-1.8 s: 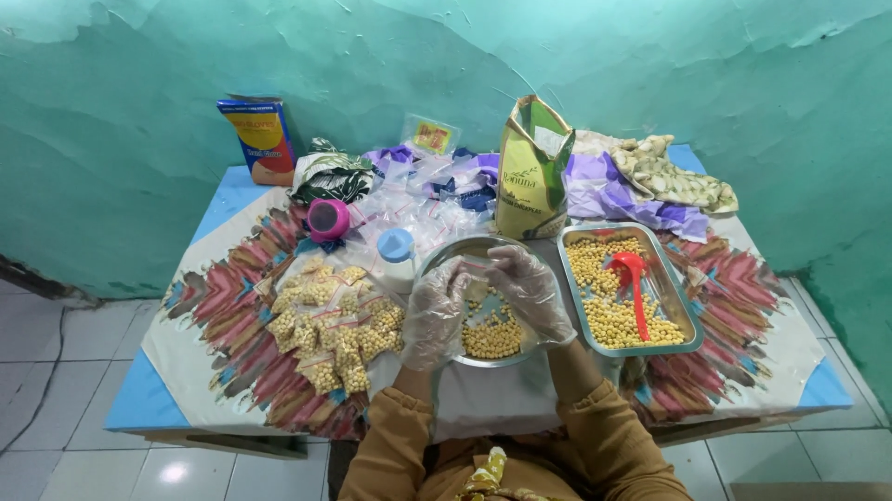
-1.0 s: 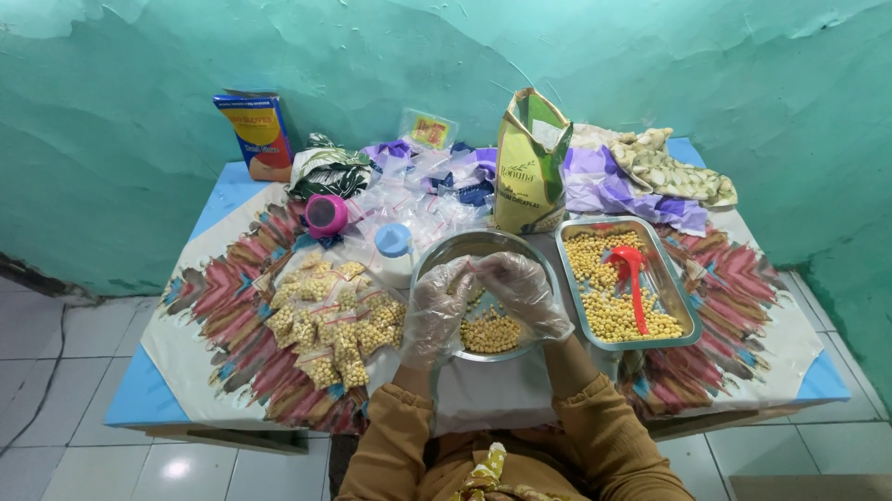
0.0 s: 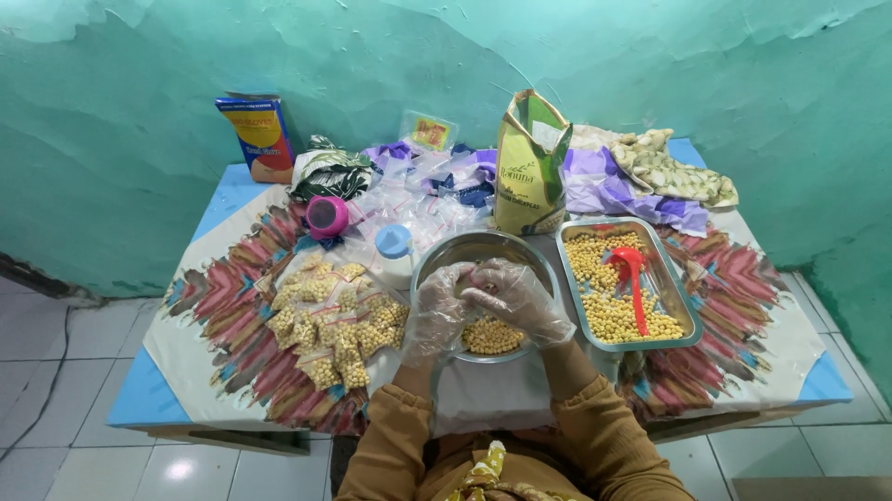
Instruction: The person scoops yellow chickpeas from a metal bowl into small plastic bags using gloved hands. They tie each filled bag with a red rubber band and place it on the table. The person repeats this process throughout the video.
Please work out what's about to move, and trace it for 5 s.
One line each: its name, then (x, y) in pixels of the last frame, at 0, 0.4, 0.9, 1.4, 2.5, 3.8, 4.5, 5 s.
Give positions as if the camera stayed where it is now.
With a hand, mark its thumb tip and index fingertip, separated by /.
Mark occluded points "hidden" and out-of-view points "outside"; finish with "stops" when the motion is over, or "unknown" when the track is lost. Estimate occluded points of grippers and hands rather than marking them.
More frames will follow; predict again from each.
small clear plastic bag: (467, 278) (467, 279) (451, 277) (441, 273) (469, 280) (456, 279) (467, 279) (450, 275)
left hand: (490, 288)/(479, 263) (495, 286)/(485, 268) (469, 275)/(452, 253) (459, 265)/(438, 251) (502, 294)/(482, 271) (480, 269)/(460, 251) (498, 278)/(477, 259) (478, 268)/(455, 255)
right hand: (463, 296)/(474, 291) (463, 291)/(474, 295) (479, 269)/(489, 263) (477, 326)/(477, 318) (484, 274)/(468, 268) (489, 274)/(484, 267) (481, 269)/(470, 260) (478, 350)/(479, 312)

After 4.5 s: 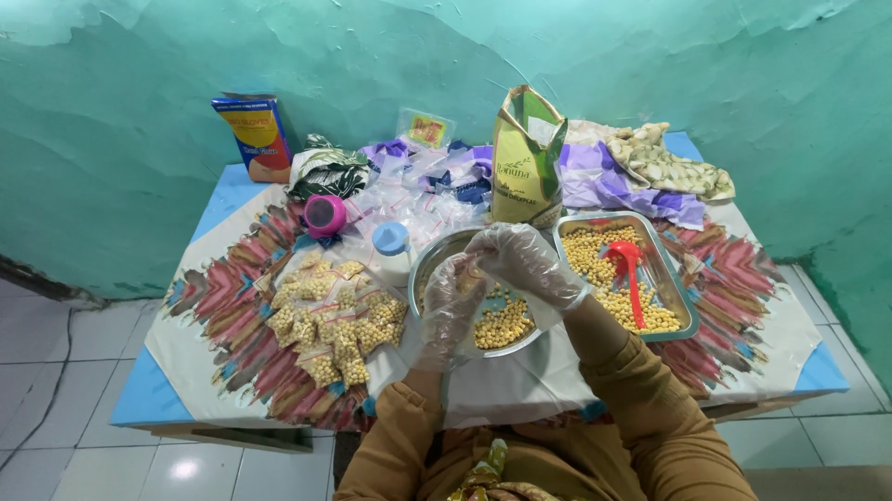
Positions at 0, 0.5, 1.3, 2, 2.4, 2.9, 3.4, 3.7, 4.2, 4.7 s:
small clear plastic bag: (467, 277) (450, 273) (464, 278) (468, 276) (448, 272) (450, 273) (477, 284) (478, 284) (476, 281) (468, 278)
left hand: (498, 276)/(477, 256) (478, 266)/(455, 253) (496, 279)/(477, 260) (496, 280)/(475, 262) (465, 259)/(456, 251) (479, 264)/(459, 254) (512, 283)/(493, 265) (506, 287)/(488, 267) (509, 287)/(490, 269) (493, 270)/(481, 258)
right hand: (481, 267)/(470, 258) (479, 347)/(480, 310) (488, 267)/(483, 264) (487, 255)/(463, 254) (489, 313)/(484, 301) (483, 322)/(488, 313) (499, 270)/(490, 270) (495, 270)/(483, 267) (494, 259)/(477, 254) (474, 284)/(472, 273)

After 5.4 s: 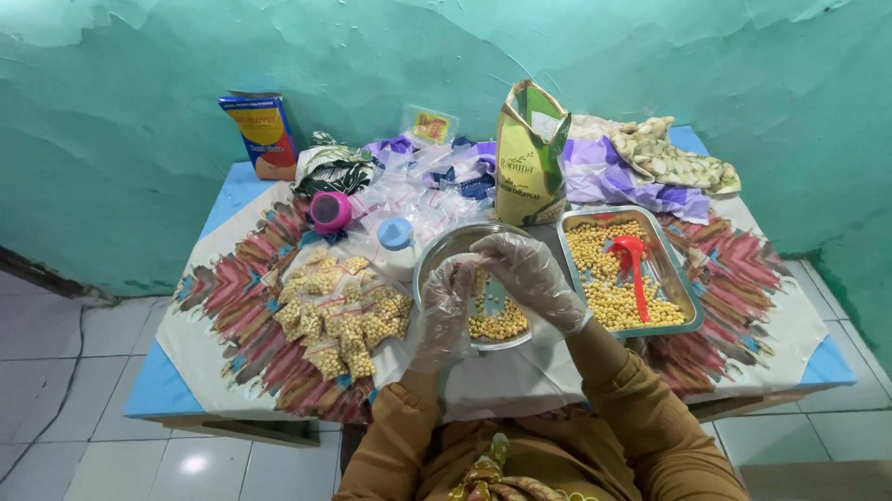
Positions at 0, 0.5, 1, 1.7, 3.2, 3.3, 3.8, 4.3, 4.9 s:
small clear plastic bag: (475, 277) (425, 297) (363, 316) (309, 350) (294, 354) stops
left hand: (473, 261)/(482, 267) (415, 280)/(428, 287) (348, 296)/(358, 307) (275, 324)/(282, 333) (461, 245)/(455, 231) (469, 230)/(458, 216) (479, 200)/(468, 185) (474, 199)/(468, 189) (469, 252)/(469, 243)
right hand: (477, 262)/(472, 249) (423, 289)/(426, 286) (356, 299)/(366, 309) (300, 333)/(310, 324) (449, 240)/(444, 233) (459, 225)/(455, 216) (459, 202)/(461, 202) (460, 189)/(450, 193) (477, 240)/(466, 222)

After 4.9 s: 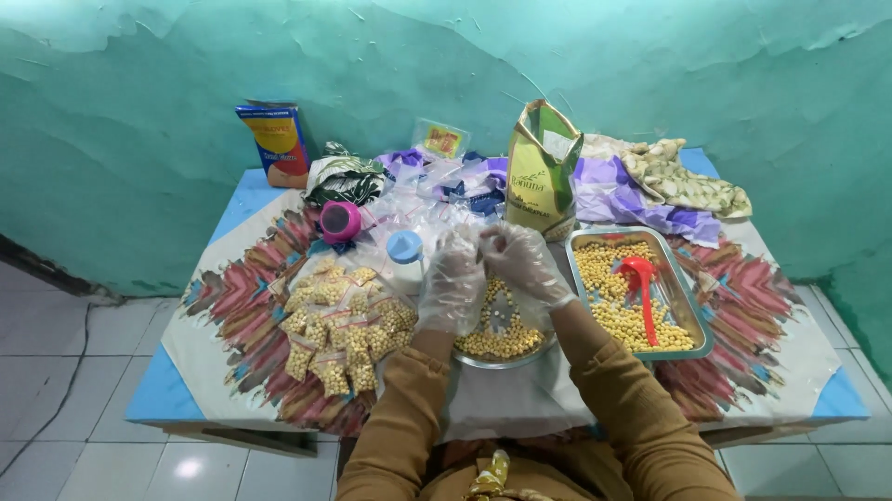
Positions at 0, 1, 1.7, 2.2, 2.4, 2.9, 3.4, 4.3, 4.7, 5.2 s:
small clear plastic bag: (474, 241) (483, 274) (476, 286) (481, 280) (482, 281) (480, 290) (481, 291) (486, 280) (469, 289) (470, 290)
left hand: (475, 267)/(474, 258) (475, 281)/(477, 281) (475, 286)/(478, 286) (473, 290)/(473, 264) (503, 302)/(486, 255) (506, 300)/(494, 270) (502, 295)/(494, 269) (494, 290)/(480, 262) (498, 299)/(480, 269) (497, 294)/(478, 270)
right hand: (484, 256)/(473, 238) (497, 273)/(489, 260) (477, 288)/(486, 282) (489, 278)/(501, 282) (489, 282)/(500, 283) (475, 298)/(477, 290) (472, 303)/(473, 293) (490, 279)/(491, 267) (503, 355)/(523, 330) (499, 334)/(488, 330)

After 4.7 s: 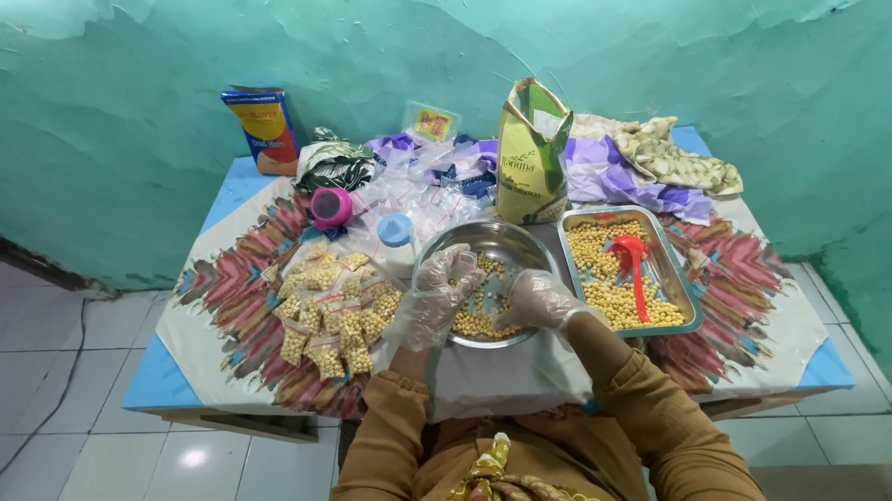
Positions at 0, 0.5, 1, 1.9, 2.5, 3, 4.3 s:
left hand: (490, 276)/(473, 247) (490, 271)/(471, 248) (496, 280)/(487, 257) (480, 260)/(458, 236) (478, 258)/(456, 236) (486, 274)/(471, 249) (490, 280)/(482, 268)
right hand: (498, 333)/(518, 308) (493, 312)/(483, 308) (489, 270)/(472, 262) (490, 271)/(481, 258) (463, 328)/(471, 300) (498, 282)/(491, 276) (482, 259)/(464, 253)

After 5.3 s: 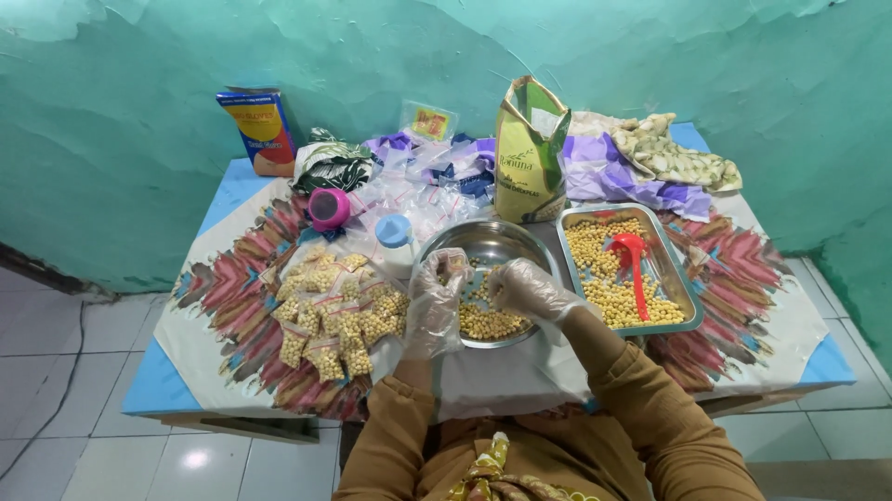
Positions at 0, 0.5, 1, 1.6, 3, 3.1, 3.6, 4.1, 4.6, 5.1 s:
small clear plastic bag: (453, 267) (465, 274) (468, 274) (468, 271) (459, 275) (459, 275) (469, 276) (464, 273) (472, 266) (448, 274)
left hand: (482, 269)/(460, 254) (488, 284)/(478, 271) (495, 282)/(483, 267) (496, 277)/(487, 270) (490, 273)/(482, 265) (478, 278)/(476, 267) (496, 279)/(489, 273) (499, 286)/(487, 266) (464, 290)/(465, 263) (456, 267)/(452, 258)
right hand: (496, 301)/(490, 301) (484, 270)/(474, 264) (485, 260)/(473, 255) (478, 270)/(485, 266) (486, 309)/(494, 310) (488, 302)/(494, 304) (476, 262)/(472, 259) (478, 262)/(473, 260) (482, 267)/(484, 263) (454, 272)/(456, 268)

